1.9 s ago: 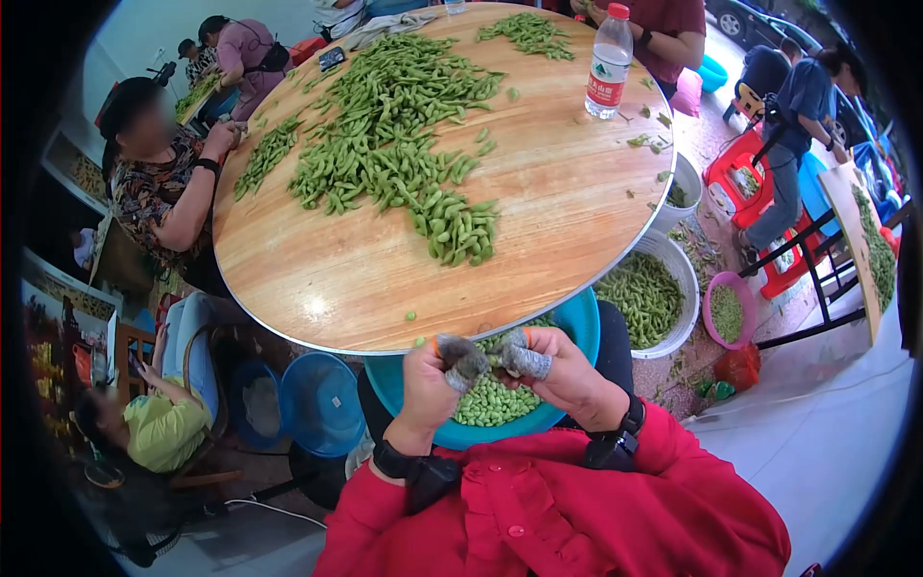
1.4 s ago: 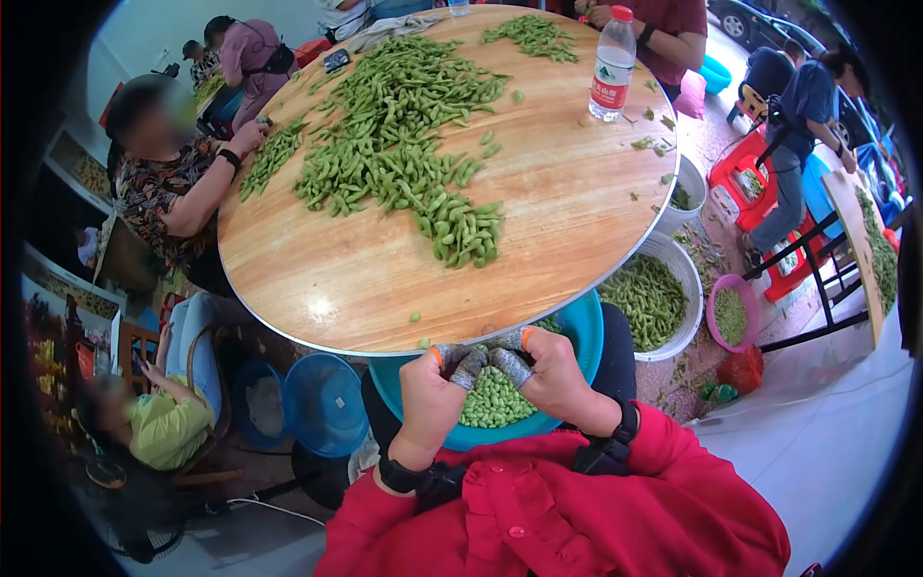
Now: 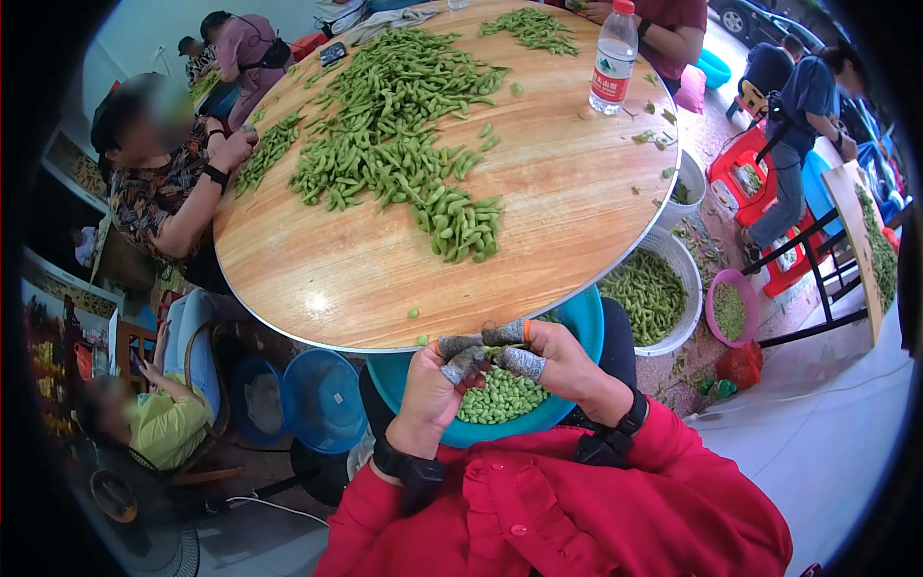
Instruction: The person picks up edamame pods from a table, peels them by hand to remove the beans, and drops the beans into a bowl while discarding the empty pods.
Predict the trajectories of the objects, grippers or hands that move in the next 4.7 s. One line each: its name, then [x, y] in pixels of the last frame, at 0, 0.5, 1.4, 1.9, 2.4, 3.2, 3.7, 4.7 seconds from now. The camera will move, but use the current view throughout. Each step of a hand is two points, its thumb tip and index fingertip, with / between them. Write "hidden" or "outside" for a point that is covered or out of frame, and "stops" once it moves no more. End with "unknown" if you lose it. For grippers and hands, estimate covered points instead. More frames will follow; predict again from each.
green edamame pod: hidden hidden hidden hidden [455, 286] [481, 346] [479, 363] [494, 364]
left hand: [474, 351]/[473, 343] [479, 356]/[485, 350] [490, 383]/[491, 356] [455, 274]/[453, 258] [460, 291]/[448, 276] [488, 364]/[470, 330] [481, 376]/[485, 349] [491, 386]/[480, 371]
right hand: [500, 354]/[486, 342] [507, 351]/[491, 350] [686, 305]/[685, 300] [644, 307]/[639, 303] [603, 308]/[597, 300] [490, 340]/[480, 340] [489, 356]/[480, 352] [506, 368]/[504, 371]

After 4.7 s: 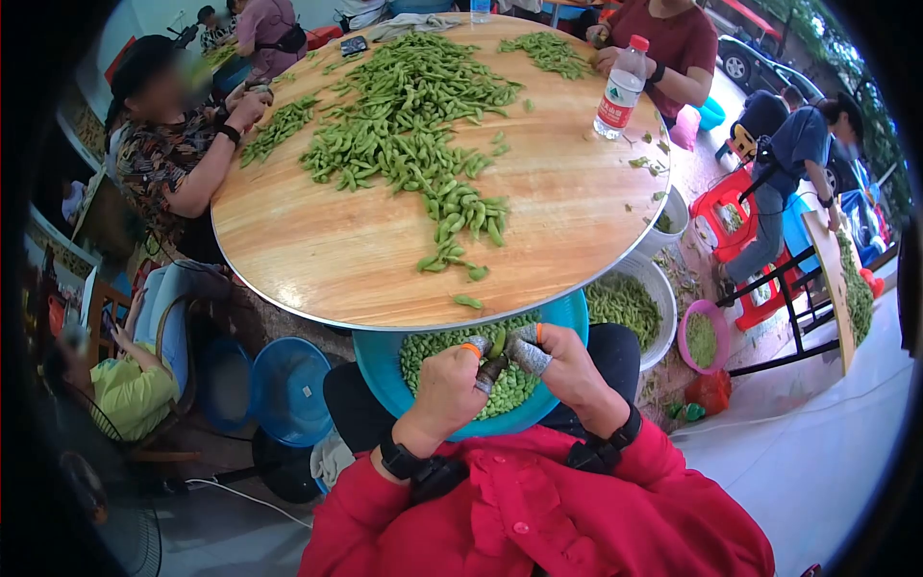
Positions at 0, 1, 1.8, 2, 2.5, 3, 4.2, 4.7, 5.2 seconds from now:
green edamame pod: [477, 273] [477, 273] [477, 273] [477, 273] [477, 273] [477, 273] [497, 334] [490, 335] [495, 343]
left hand: [492, 365]/[483, 350] [499, 357]/[494, 347] [489, 357]/[493, 352] [488, 360]/[487, 356] [473, 357]/[480, 353] [484, 330]/[483, 312] [492, 344]/[494, 331] [495, 344]/[489, 333] [493, 353]/[490, 339]
right hand: [510, 346]/[506, 351] [516, 346]/[509, 347] [507, 353]/[504, 356] [505, 355]/[503, 360] [494, 358]/[501, 356] [625, 314]/[628, 309] [515, 323]/[509, 331] [509, 330]/[508, 341] [515, 337]/[512, 346]

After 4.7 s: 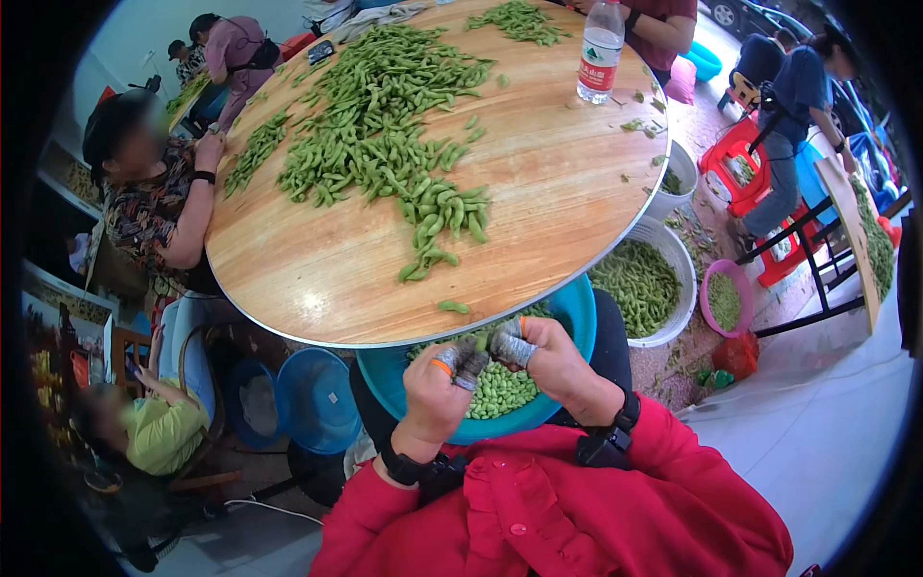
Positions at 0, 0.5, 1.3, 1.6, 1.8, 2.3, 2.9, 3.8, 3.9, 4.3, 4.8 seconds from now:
green edamame pod: [480, 342] [487, 349] [478, 342] [480, 343] [481, 344] [477, 344] [475, 348] [477, 361] [478, 361] hidden hidden
short green edamame pod: [453, 306] [453, 306] [453, 306] [453, 306] [453, 306] [453, 306] [453, 306] [453, 306] [453, 306] [453, 306] [500, 247]
left hand: [480, 356]/[472, 345] [481, 365]/[474, 352] [477, 354]/[470, 343] [477, 352]/[470, 343] [481, 354]/[475, 343] [474, 351]/[467, 335] [467, 349]/[475, 345] [473, 366]/[472, 359] [474, 367]/[475, 356] [463, 370]/[458, 350] [437, 299]/[434, 290]
right hand: [494, 340]/[494, 352] [502, 346]/[499, 356] [490, 339]/[479, 337] [490, 341]/[480, 336] [493, 341]/[483, 339] [488, 343]/[480, 340] [490, 353]/[486, 345] [493, 372]/[499, 367] [494, 373]/[501, 369] [628, 286]/[632, 273] [513, 280]/[505, 272]

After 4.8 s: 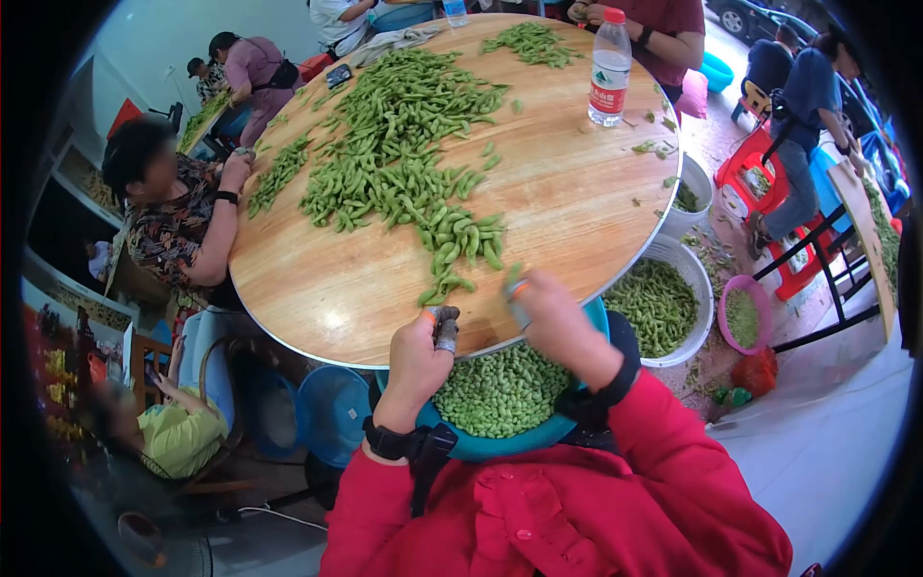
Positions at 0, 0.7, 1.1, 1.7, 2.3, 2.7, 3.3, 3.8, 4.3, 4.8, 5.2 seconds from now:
short green edamame pod: [513, 274] [539, 249] [539, 249] [533, 264] hidden hidden hidden hidden hidden hidden hidden
left hand: [453, 324]/[450, 316] [470, 287]/[451, 291] [456, 293]/[445, 292] [482, 291]/[472, 275] [503, 327]/[498, 319] [467, 284]/[451, 282] [466, 311]/[459, 302] stops
right hand: [526, 306]/[518, 299] [537, 341]/[533, 328] [545, 342]/[543, 328] [547, 269]/[549, 264] [594, 304]/[589, 288] [626, 303]/[623, 292] [594, 357]/[588, 350] [563, 373]/[565, 373] [562, 369]/[564, 369] [564, 375]/[562, 371] [604, 352]/[606, 347]

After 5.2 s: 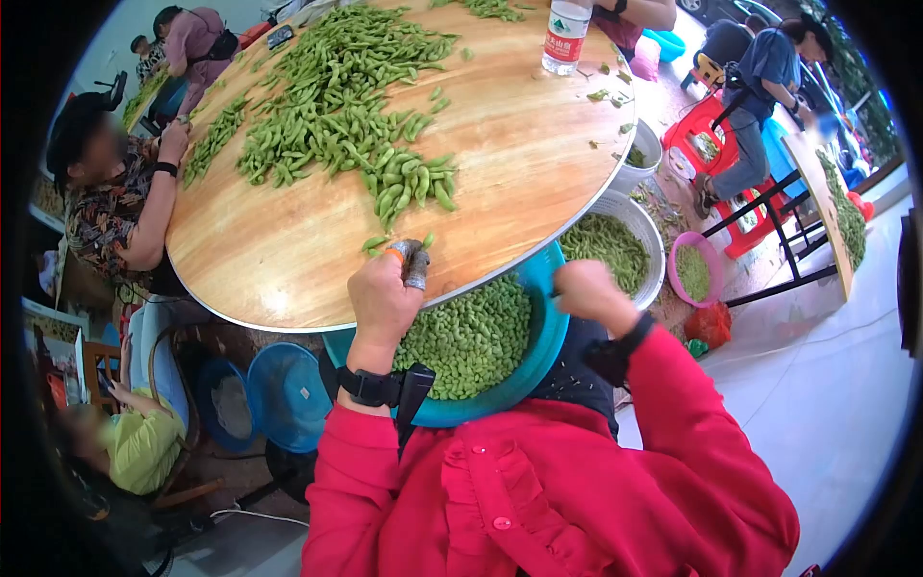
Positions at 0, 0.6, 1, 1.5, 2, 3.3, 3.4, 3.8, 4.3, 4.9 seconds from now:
left hand: [418, 257]/[411, 247] [430, 297]/[423, 282] [434, 339]/[439, 328] [426, 337]/[427, 326] [443, 333]/[437, 316] [438, 333]/[429, 325] [437, 334]/[431, 325] [445, 319]/[439, 314] [455, 331]/[445, 320] [438, 322]/[439, 311]
right hand: [568, 297]/[569, 293] [765, 506]/[756, 504] unknown

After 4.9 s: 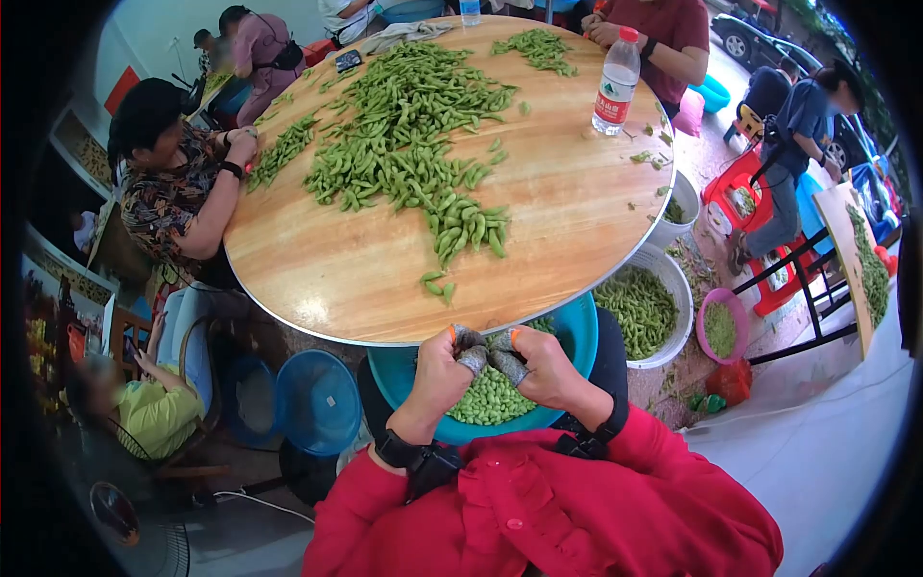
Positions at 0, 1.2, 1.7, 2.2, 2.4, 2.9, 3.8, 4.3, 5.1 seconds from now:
green edamame pod: hidden hidden hidden hidden hidden hidden hidden [480, 317] [497, 329]
left hand: [480, 351]/[482, 342] [492, 364]/[488, 346] [491, 366]/[485, 348] [491, 356]/[490, 352] [484, 352]/[488, 347] [470, 360]/[478, 345] [443, 299]/[455, 284] [466, 313]/[465, 304] [486, 332]/[478, 323]
right hand: [503, 361]/[495, 350] [508, 343]/[500, 348] [509, 341]/[499, 349] [501, 345]/[490, 345] [501, 346]/[492, 347] [494, 369]/[490, 362] [621, 317]/[619, 308] [499, 325]/[490, 320] [509, 330]/[504, 334]

